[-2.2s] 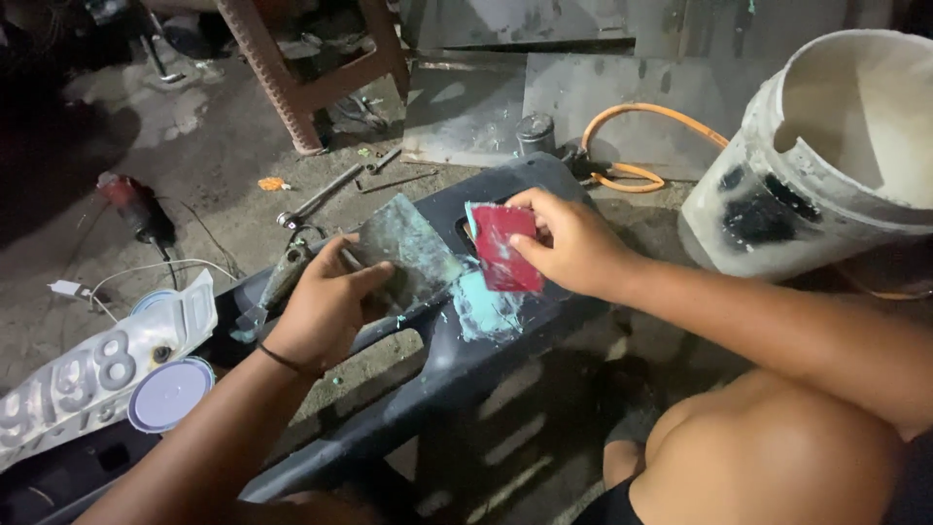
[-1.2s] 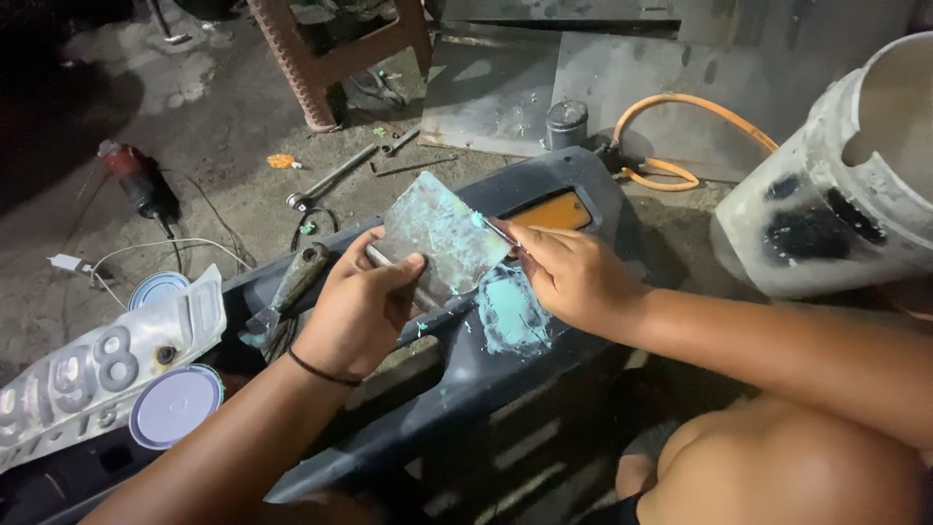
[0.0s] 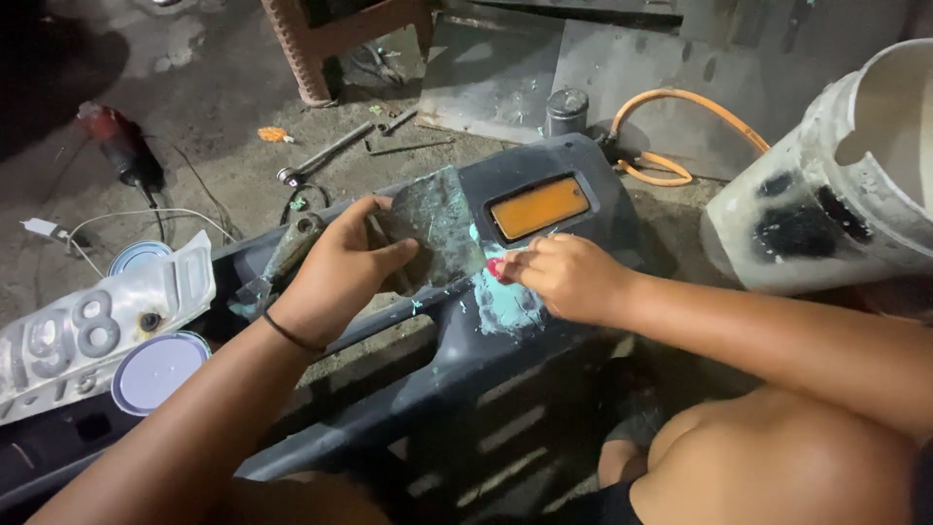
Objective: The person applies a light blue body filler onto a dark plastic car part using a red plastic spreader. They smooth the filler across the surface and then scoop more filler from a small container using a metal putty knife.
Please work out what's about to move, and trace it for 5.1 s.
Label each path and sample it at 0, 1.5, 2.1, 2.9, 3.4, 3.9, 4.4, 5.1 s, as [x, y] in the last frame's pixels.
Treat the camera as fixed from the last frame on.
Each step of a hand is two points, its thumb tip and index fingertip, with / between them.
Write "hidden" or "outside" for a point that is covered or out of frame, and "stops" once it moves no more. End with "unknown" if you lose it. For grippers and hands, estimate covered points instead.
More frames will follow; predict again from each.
red plastic spreader: [497, 268] [496, 294] [529, 340] [529, 239] [516, 286] [507, 270] [538, 323] [509, 300]
flat metal scraper plate: [429, 233] [433, 238] [429, 240] [454, 263] [441, 279] [409, 247] [415, 254] [430, 251]
left hand: [414, 244]/[413, 218] [416, 250]/[415, 223] [408, 251]/[405, 225] [437, 268]/[430, 243] [440, 281]/[427, 253] [394, 256]/[384, 224] [407, 266]/[382, 223] [416, 255]/[414, 229]
right hand: [527, 273]/[508, 270] [516, 300]/[499, 293] [559, 341]/[558, 341] [532, 225]/[511, 188] [513, 270]/[489, 248] [542, 275]/[512, 269] [560, 327]/[569, 336] [526, 298]/[504, 291]

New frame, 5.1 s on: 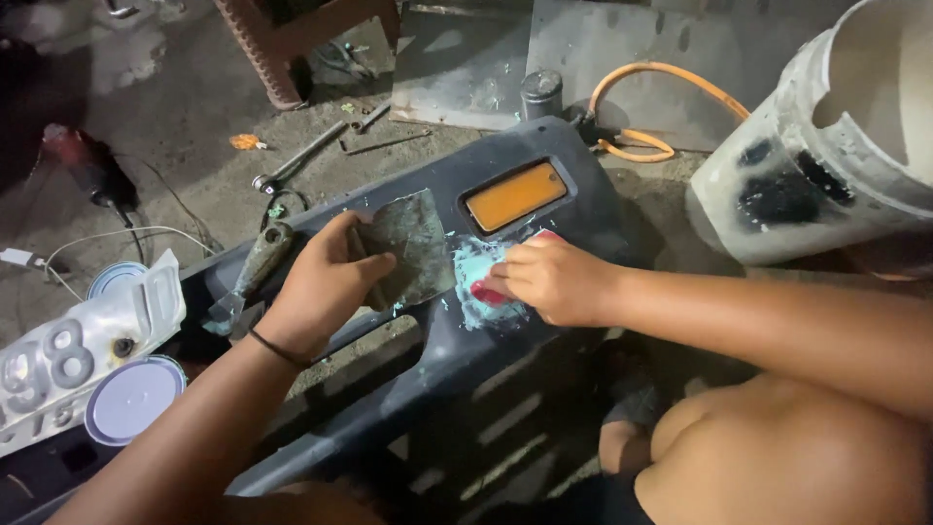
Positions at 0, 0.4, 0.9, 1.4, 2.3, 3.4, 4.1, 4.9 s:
red plastic spreader: [491, 292] [520, 321] [501, 285] [523, 327] [499, 330] [485, 204] [487, 219] [482, 250]
flat metal scraper plate: [404, 249] [400, 251] [407, 249] [407, 251] [417, 245] [414, 215] [396, 176] [421, 241]
left hand: [388, 255]/[386, 228] [390, 260]/[373, 221] [396, 257]/[378, 218] [389, 257]/[375, 222] [406, 256]/[391, 218] [397, 225]/[365, 202] [371, 207]/[345, 173] [414, 248]/[392, 211]
right hand: [508, 288]/[486, 283] [545, 314]/[521, 313] [518, 283]/[503, 279] [556, 316]/[544, 322] [527, 338]/[503, 327] [503, 224]/[482, 193] [502, 243]/[470, 224] [536, 239]/[497, 244]

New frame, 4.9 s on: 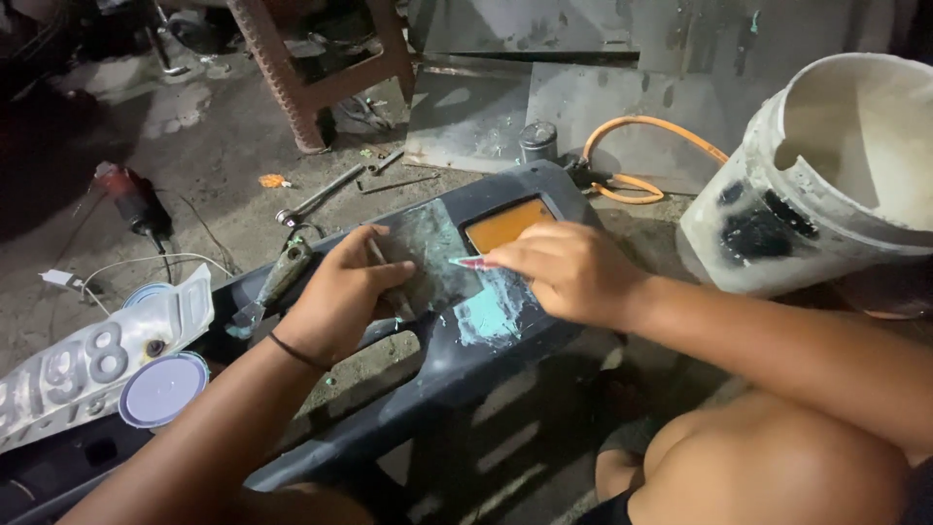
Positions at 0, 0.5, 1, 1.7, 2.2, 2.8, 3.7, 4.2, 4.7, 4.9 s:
red plastic spreader: [475, 264] [501, 278] [530, 326] [534, 328] [523, 309] [525, 286] [503, 234] [493, 232] [491, 235] [488, 238]
flat metal scraper plate: [424, 258] [404, 246] [413, 252] [413, 252] [413, 251] [417, 257] [387, 244] [410, 266] stops
left hand: [417, 263]/[401, 233] [390, 259]/[384, 227] [402, 265]/[391, 226] [400, 264]/[395, 225] [406, 266]/[403, 231] [400, 265]/[397, 232] [382, 263]/[379, 237] [404, 283]/[396, 255] [391, 278]/[376, 236] [408, 288]/[383, 248]
right hand: [523, 255]/[488, 259] [536, 277]/[509, 278] [546, 338]/[524, 335] [548, 343]/[531, 338] [539, 324]/[513, 319] [543, 294]/[515, 284] [513, 230]/[505, 203] [503, 231]/[493, 205] [502, 227]/[493, 191] [496, 228]/[489, 194]

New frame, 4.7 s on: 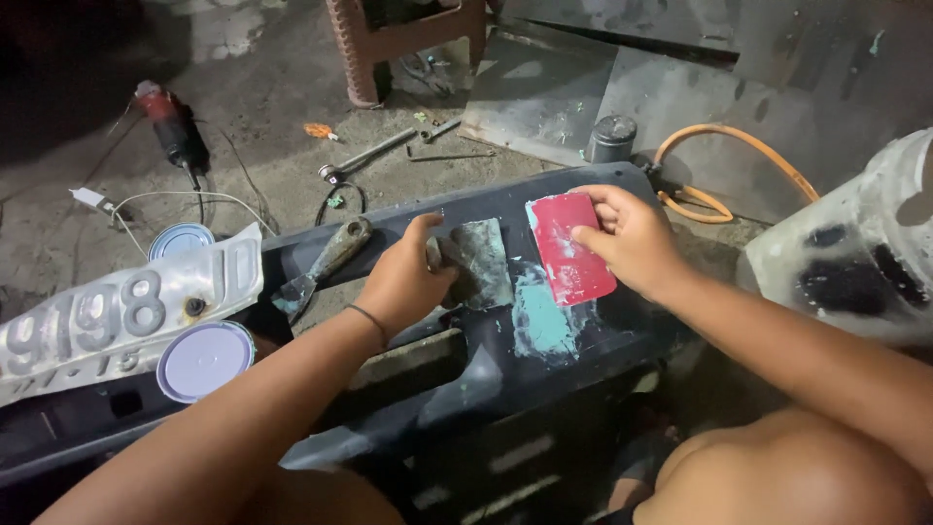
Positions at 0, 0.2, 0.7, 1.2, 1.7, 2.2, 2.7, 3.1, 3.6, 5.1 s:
red plastic spreader: [570, 248] [565, 250] [536, 239] [447, 274] [408, 286] [407, 306] stops
flat metal scraper plate: [474, 265] [475, 268] [465, 274] [466, 281] stops
small red can of filler: [214, 366] [214, 366] [214, 366] [214, 366] [214, 366] [214, 366] [214, 377] [223, 371] [231, 358] [262, 203]
round pale lavender can lid: [206, 362] [206, 362] [206, 362] [206, 362] [206, 362] [206, 362] [178, 372] [112, 370] [179, 276] [187, 275]
putty knife with worn handle: [325, 264] [325, 264] [325, 264] [325, 264] [325, 264] [325, 264] [325, 264] [325, 264] [325, 264] [343, 251]
left hand: [449, 274]/[437, 223] [465, 288]/[441, 236] [450, 315]/[432, 258] [268, 303]/[254, 252] [157, 409]/[120, 287] [231, 441]/[168, 317] [234, 411]/[158, 315] [242, 409]/[172, 317] [261, 388]/[194, 336] [302, 258]/[192, 138]
right hand: [576, 237]/[572, 194] [569, 236]/[566, 196] [550, 219]/[542, 192] [470, 239]/[469, 231] [433, 256]/[438, 235] [305, 335]/[265, 277] [224, 406]/[162, 345] [185, 383]/[126, 319] [242, 287]/[211, 195] [371, 269]/[369, 236]

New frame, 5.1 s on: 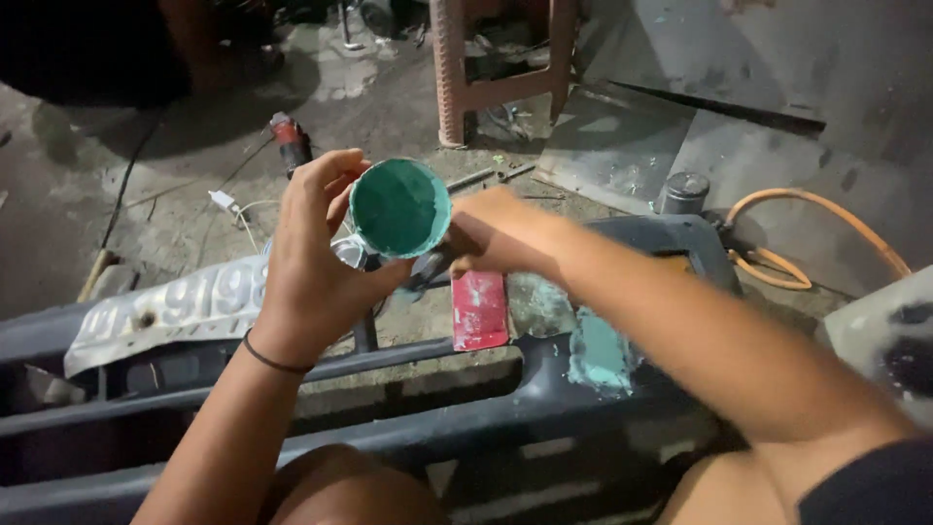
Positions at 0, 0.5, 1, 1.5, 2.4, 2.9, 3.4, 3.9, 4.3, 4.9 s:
small red can of filler: [399, 210] [485, 213] [488, 230] [510, 251] [506, 250] [504, 252] [508, 252] [506, 243] [497, 236] [413, 207]
putty knife with worn handle: [434, 262] outside [629, 154] [577, 225] [535, 250] [531, 255] [540, 247] [564, 211] [576, 190] [588, 182]
left hand: [412, 259]/[358, 160] [489, 269]/[452, 158] [498, 284]/[467, 182] [511, 296]/[497, 206] [508, 297]/[498, 209] [507, 294]/[499, 212] [515, 282]/[505, 214] [498, 282]/[497, 203] [491, 279]/[488, 196] [449, 241]/[398, 182]
right hand: [453, 282]/[455, 253] outside [671, 210]/[698, 55] [585, 256]/[621, 188] [526, 260]/[526, 227] [515, 266]/[517, 240] [527, 269]/[533, 236] [570, 219]/[578, 179] [613, 168]/[617, 134] [632, 174]/[644, 143]

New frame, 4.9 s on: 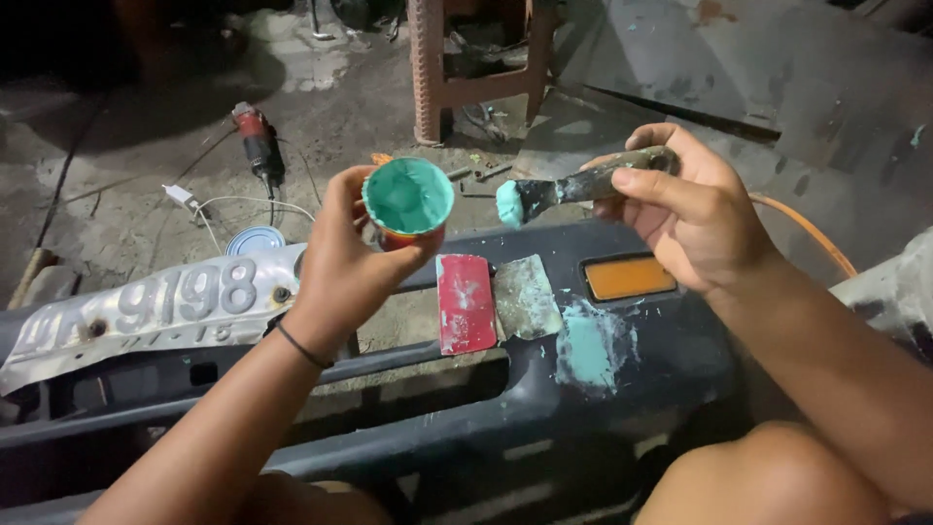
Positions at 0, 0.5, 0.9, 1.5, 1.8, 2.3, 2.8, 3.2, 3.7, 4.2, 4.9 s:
red plastic spreader: [466, 303] [466, 303] [466, 303] [466, 303] [466, 303] [466, 303] [475, 327] [475, 327] [486, 276] [472, 238] [479, 222]
small red can of filler: [408, 203] [347, 311] [310, 359] [292, 351] [283, 342] stops
putty knife with worn handle: [586, 185] [580, 212] [568, 216] [560, 220] [557, 221] [576, 210] [593, 214] [590, 215] [601, 206] [592, 184] [572, 203]
left hand: [441, 239]/[388, 176] [340, 356]/[339, 260] [301, 405]/[311, 315] [293, 400]/[284, 303] [306, 389]/[271, 290] [447, 316]/[473, 295] [486, 338]/[492, 311] [487, 334]/[494, 300] [457, 286]/[467, 290] [463, 240]/[459, 230] [467, 225]/[473, 214]
right hand: [625, 180]/[636, 150] [599, 204]/[610, 175] [591, 209]/[605, 186] [582, 214]/[592, 191] [577, 214]/[590, 190] [594, 204]/[605, 180] [608, 209]/[620, 186] [604, 210]/[617, 187] [617, 201]/[631, 180] [622, 202]/[630, 166] [588, 223]/[576, 184]

